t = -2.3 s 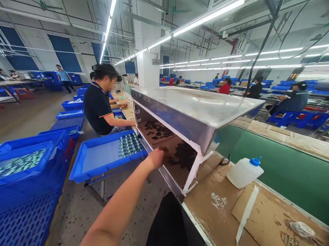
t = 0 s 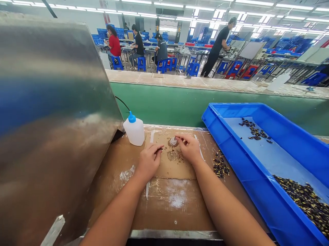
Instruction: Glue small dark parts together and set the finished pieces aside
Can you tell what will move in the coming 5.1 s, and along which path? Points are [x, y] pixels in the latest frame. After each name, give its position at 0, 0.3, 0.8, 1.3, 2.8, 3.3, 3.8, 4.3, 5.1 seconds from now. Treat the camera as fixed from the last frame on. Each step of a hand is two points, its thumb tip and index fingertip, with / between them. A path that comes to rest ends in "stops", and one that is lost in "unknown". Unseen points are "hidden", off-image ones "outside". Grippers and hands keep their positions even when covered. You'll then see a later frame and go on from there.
small dark oval shell piece: [161, 148] [161, 148] [161, 148] [161, 148] [166, 150] [167, 152] [169, 153] [171, 154] [172, 152]
small black and yellow part: [175, 138] [174, 138] [174, 139] [175, 138] [173, 153] [172, 156] [172, 155] [174, 156] [175, 154]
left hand: [160, 151]/[165, 147] [161, 151]/[167, 149] [160, 150]/[166, 148] [161, 150]/[163, 144] [166, 150]/[163, 150] [168, 153]/[164, 153] [169, 155]/[166, 154] [171, 156]/[168, 155] [170, 158]/[173, 154]
right hand: [177, 138]/[174, 137] [177, 138]/[174, 137] [177, 139]/[172, 138] [178, 138]/[173, 138] [177, 156]/[173, 152] [175, 160]/[172, 156] [175, 159]/[172, 156] [177, 158]/[172, 154] [179, 158]/[175, 153]

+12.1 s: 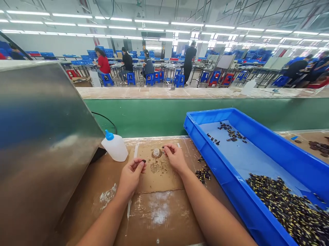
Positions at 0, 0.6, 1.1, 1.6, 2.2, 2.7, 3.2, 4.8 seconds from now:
small black and yellow part: [163, 148] [159, 147] [155, 150] [155, 150] [158, 150] [149, 164] [146, 167] [150, 165]
left hand: [146, 161]/[144, 161] [145, 160]/[144, 161] [146, 161]/[146, 162] [147, 162]/[147, 163] [142, 161]/[142, 162] [138, 164]/[137, 164] [141, 167]/[141, 164] [147, 170]/[146, 162]
right hand: [165, 147]/[164, 147] [161, 148]/[157, 147] [159, 150]/[153, 150] [158, 151]/[153, 150] [162, 150]/[159, 150] [152, 167]/[150, 162] [151, 172]/[147, 168] [156, 168]/[150, 166]

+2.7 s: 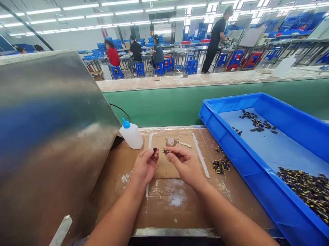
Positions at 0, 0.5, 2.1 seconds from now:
small dark oval shell piece: [155, 150] [158, 152] [164, 150]
left hand: [154, 151]/[153, 151] [158, 153]/[157, 151] [163, 157]/[161, 150]

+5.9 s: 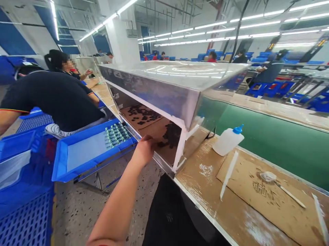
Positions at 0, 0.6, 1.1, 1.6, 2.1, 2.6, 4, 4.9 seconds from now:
small dark oval shell piece: hidden [142, 143] [262, 189] [247, 163] [247, 162] [248, 162] [261, 166] [265, 169]
small black and yellow part: hidden hidden [291, 169] [278, 168] [277, 169] [275, 168] [272, 174] [274, 174]
left hand: [153, 144]/[159, 142] [148, 143]/[150, 143] [268, 191]/[264, 189] [252, 164]/[246, 161] [252, 163]/[246, 160] [253, 164]/[247, 161] [268, 167]/[255, 165] [268, 170]/[257, 168]

